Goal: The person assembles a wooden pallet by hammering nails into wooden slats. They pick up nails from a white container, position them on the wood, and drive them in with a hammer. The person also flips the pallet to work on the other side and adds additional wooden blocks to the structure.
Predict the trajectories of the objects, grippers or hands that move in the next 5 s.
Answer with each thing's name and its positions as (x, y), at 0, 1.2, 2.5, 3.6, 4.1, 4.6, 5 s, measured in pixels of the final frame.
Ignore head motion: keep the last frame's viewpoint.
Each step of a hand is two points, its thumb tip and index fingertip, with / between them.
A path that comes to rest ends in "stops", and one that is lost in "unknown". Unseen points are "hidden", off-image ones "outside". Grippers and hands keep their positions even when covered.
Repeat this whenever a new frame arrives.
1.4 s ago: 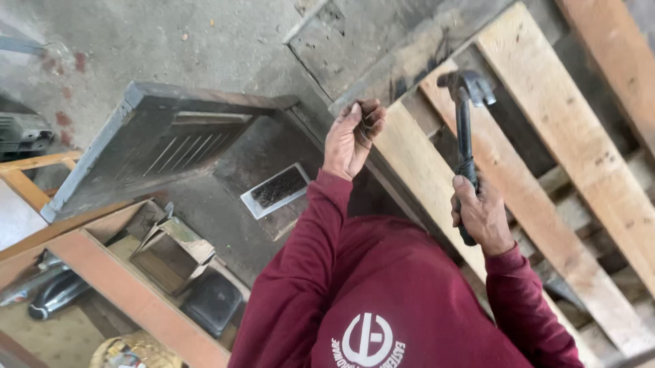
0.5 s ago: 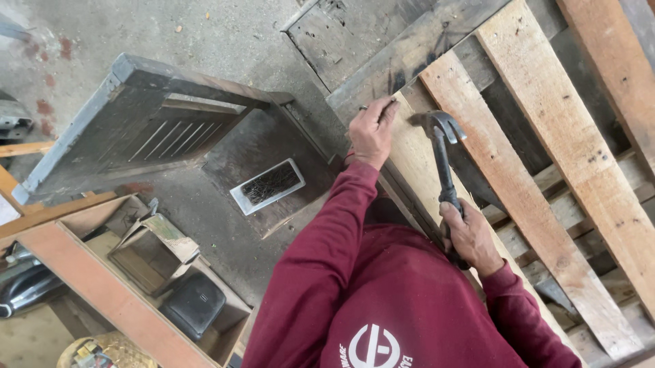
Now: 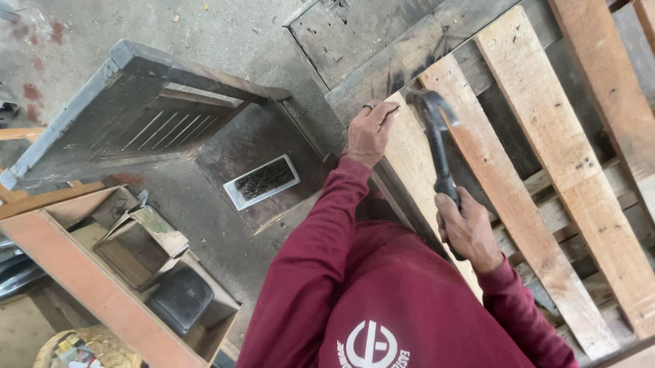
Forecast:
black claw hammer: (442, 164) (630, 236) (437, 185) (441, 175) (443, 176) (437, 183) (469, 203)
bunch of dark nails: hidden hidden (364, 123) hidden hidden hidden (328, 146)
left hand: (394, 113)/(393, 107) (369, 70)/(366, 75) (374, 123)/(372, 111) (352, 56)/(349, 69) (349, 59)/(350, 64) (354, 59)/(353, 63) (312, 124)/(326, 130)
right hand: (440, 198)/(440, 199) (537, 245)/(518, 230) (435, 214)/(431, 220) (447, 215)/(444, 218) (442, 207)/(437, 211) (436, 216)/(432, 222) (467, 250)/(491, 241)

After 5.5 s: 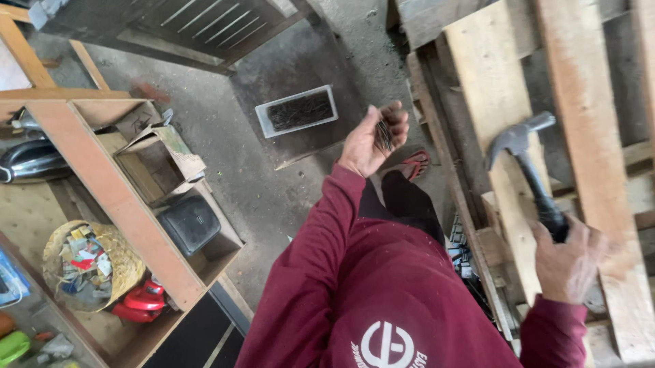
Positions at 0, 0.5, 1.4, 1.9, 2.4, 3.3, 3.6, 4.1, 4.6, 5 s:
black claw hammer: (532, 176) hidden hidden hidden hidden hidden hidden (541, 203) stops
bunch of dark nails: (384, 134) (345, 159) (270, 120) (279, 104) (272, 108) (249, 129) (265, 152) (365, 147) (494, 129) (532, 98)
left hand: (371, 109)/(398, 109) (339, 134)/(347, 138) (263, 109)/(270, 110) (265, 85)/(281, 92) (267, 98)/(278, 101) (228, 94)/(237, 98) (255, 112)/(268, 100) (346, 112)/(369, 111) (483, 76)/(508, 77) (531, 59)/(551, 73)
right hand: (533, 227)/(565, 226) (327, 156)/(326, 148) (282, 101)/(283, 95) (290, 102)/(292, 100) (262, 115)/(262, 106) (254, 138)/(259, 124) (277, 162)/(279, 155) (368, 166)/(375, 160) (512, 141)/(512, 140) (527, 124)/(529, 126)

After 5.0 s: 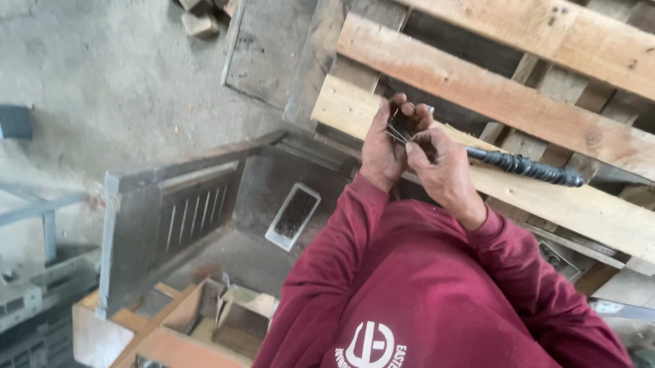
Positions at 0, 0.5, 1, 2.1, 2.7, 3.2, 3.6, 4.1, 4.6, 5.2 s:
black claw hammer: (496, 158) (496, 158) (496, 158) (496, 158) (496, 158) (507, 140) (594, 87) (634, 85) (647, 49) outside
bunch of dark nails: (401, 128) (422, 127) (491, 117) (545, 122) (561, 88) (613, 10) outside hidden hidden hidden
left hand: (381, 105)/(401, 103) (420, 92)/(440, 89) (462, 82)/(496, 89) (535, 87)/(553, 88) (575, 61)/(572, 65) outside outside outside outside outside
right hand: (411, 148)/(414, 146) (444, 138)/(446, 135) (494, 136)/(491, 133) (569, 125)/(558, 120) (583, 67)/(572, 69) (564, 122)/(577, 102) outside/(654, 93) outside outside outside

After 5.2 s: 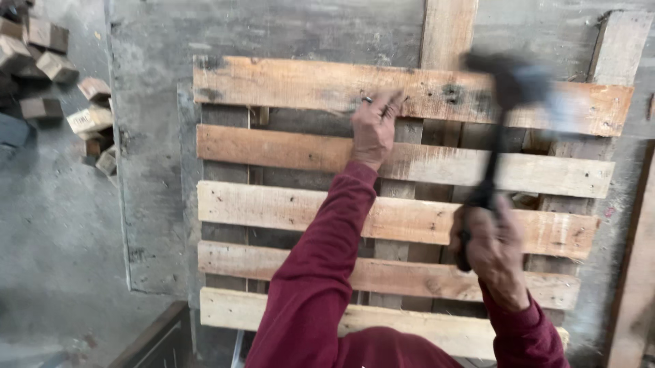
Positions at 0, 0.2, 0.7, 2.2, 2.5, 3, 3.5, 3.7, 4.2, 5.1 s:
black claw hammer: (493, 158) (614, 249) outside (522, 148) (454, 146) (442, 180) (437, 178) (446, 172) (605, 244) (651, 250)
bunch of dark nails: hidden hidden (357, 115) (371, 141) (380, 137) (374, 95) (372, 87) (370, 84) (368, 77) (357, 104)
left hand: (401, 97)/(404, 90) (355, 103)/(364, 100) (363, 108)/(361, 104) (361, 116)/(368, 109) (372, 117)/(378, 112) (389, 98)/(390, 95) (393, 108)/(395, 99) (395, 108)/(399, 97) (371, 75)/(374, 80) (363, 86)/(363, 86)
right hand: (481, 205)/(467, 207) (563, 243)/(525, 223) (552, 241)/(530, 218) (493, 208)/(480, 196) (459, 174)/(455, 186) (446, 209)/(443, 213) (436, 205)/(437, 211) (434, 203)/(437, 206) (536, 270)/(505, 231) (522, 267)/(501, 246)

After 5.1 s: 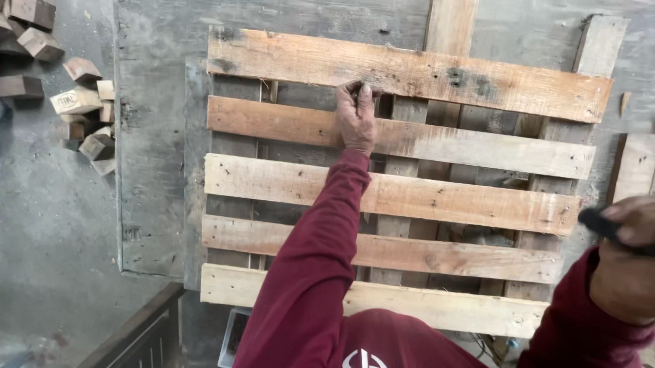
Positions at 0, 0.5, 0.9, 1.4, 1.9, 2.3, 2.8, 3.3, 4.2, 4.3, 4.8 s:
black claw hammer: (614, 227) (487, 176) (441, 171) (448, 176) (581, 203) (531, 164) (475, 159) (471, 180) (448, 200) (451, 203) (449, 197)
bunch of dark nails: (357, 96) (367, 107) (383, 128) (386, 119) hidden hidden hidden hidden (404, 136) (403, 142) hidden
left hand: (364, 79)/(363, 81) (362, 81)/(363, 84) (381, 111)/(383, 108) (402, 117)/(403, 108) (380, 113)/(379, 110) (379, 112)/(377, 112) (376, 111)/(374, 105) (385, 111)/(384, 97) (407, 116)/(414, 117) (406, 120)/(412, 124) (418, 128)/(420, 119)
right hand: (512, 231)/(492, 217) (468, 223)/(460, 211) (440, 206)/(436, 213) (442, 210)/(441, 219) (553, 228)/(533, 200) (510, 202)/(495, 214) (473, 205)/(469, 204) (472, 210)/(466, 221) (443, 225)/(440, 235) (446, 224)/(442, 233) (446, 228)/(440, 229)

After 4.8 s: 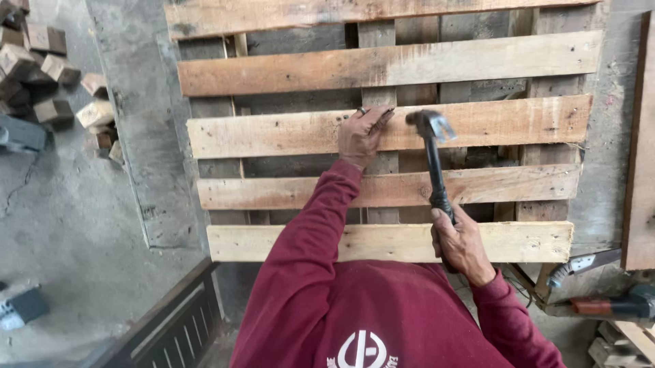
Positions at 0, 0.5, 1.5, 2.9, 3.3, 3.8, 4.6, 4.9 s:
black claw hammer: (436, 179) (471, 159) (555, 193) (437, 181) (424, 186) (421, 177) (577, 244) (433, 161)
bunch of dark nails: hidden hidden (354, 95) (357, 157) (343, 141) (341, 140) (337, 137) hidden
left hand: (388, 114)/(389, 105) (389, 107)/(389, 92) (359, 83)/(360, 82) (353, 130)/(354, 129) (358, 135)/(355, 130) (375, 135)/(373, 125) (343, 129)/(336, 128) (331, 131)/(331, 126)
right hand: (436, 213)/(433, 213) (457, 204)/(453, 205) (554, 208)/(517, 207) (435, 204)/(438, 206) (427, 211)/(428, 215) (429, 208)/(432, 212) (529, 224)/(521, 208) (447, 191)/(450, 202)

